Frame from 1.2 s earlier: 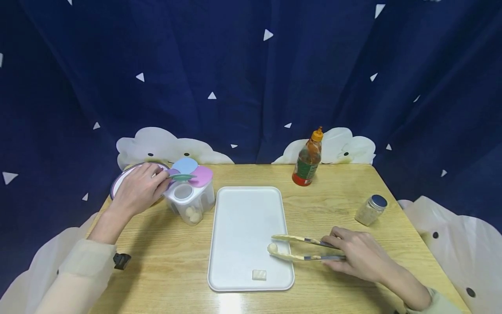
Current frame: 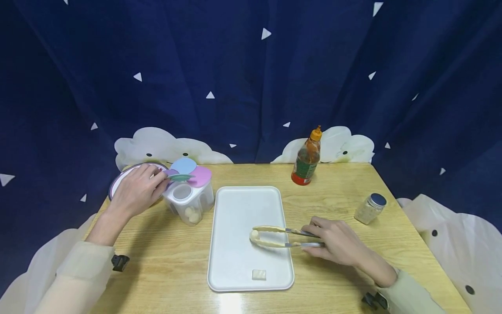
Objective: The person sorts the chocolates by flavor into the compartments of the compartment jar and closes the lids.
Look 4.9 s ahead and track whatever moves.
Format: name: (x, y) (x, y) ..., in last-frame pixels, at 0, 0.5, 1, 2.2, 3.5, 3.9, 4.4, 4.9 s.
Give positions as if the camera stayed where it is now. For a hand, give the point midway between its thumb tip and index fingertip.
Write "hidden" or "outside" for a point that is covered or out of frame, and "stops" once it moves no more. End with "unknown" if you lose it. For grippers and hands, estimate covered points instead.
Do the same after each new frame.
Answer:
metal tongs with yellow tips: (289, 238) (270, 215) (244, 198) (246, 195) (293, 270) (294, 269) (288, 253) (268, 225)
round white chocolate: (254, 235) (234, 212) (204, 194) hidden hidden hidden hidden hidden
rectangular white chocolate: (259, 274) (259, 274) (259, 274) (259, 274) (259, 274) (260, 270) (255, 252) (234, 223)
right hand: (304, 241) (285, 219) (259, 201) (260, 199) (308, 270) (309, 271) (303, 256) (282, 228)

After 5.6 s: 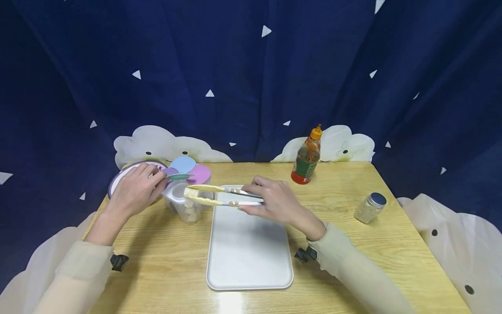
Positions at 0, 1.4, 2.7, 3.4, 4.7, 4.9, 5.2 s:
metal tongs with yellow tips: (228, 197) (257, 190) (323, 214) (326, 222) (333, 222) stops
right hand: (244, 201) (269, 195) (337, 218) (338, 229) (253, 197) (236, 191) (211, 184)

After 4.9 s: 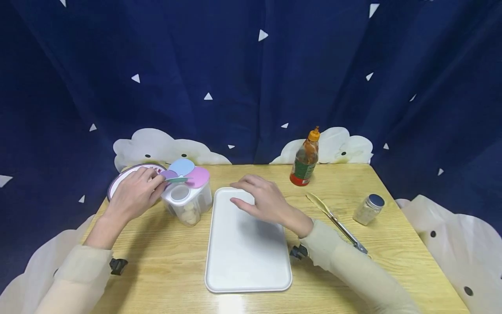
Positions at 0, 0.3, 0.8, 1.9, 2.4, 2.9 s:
green flip lid of the compartment jar: (177, 180) (177, 180) (177, 180) (177, 190) stops
left hand: (166, 182) (166, 182) (166, 182) (172, 198) (174, 200) (174, 201)
right hand: (234, 193) (210, 186) (190, 180) (187, 198) stops

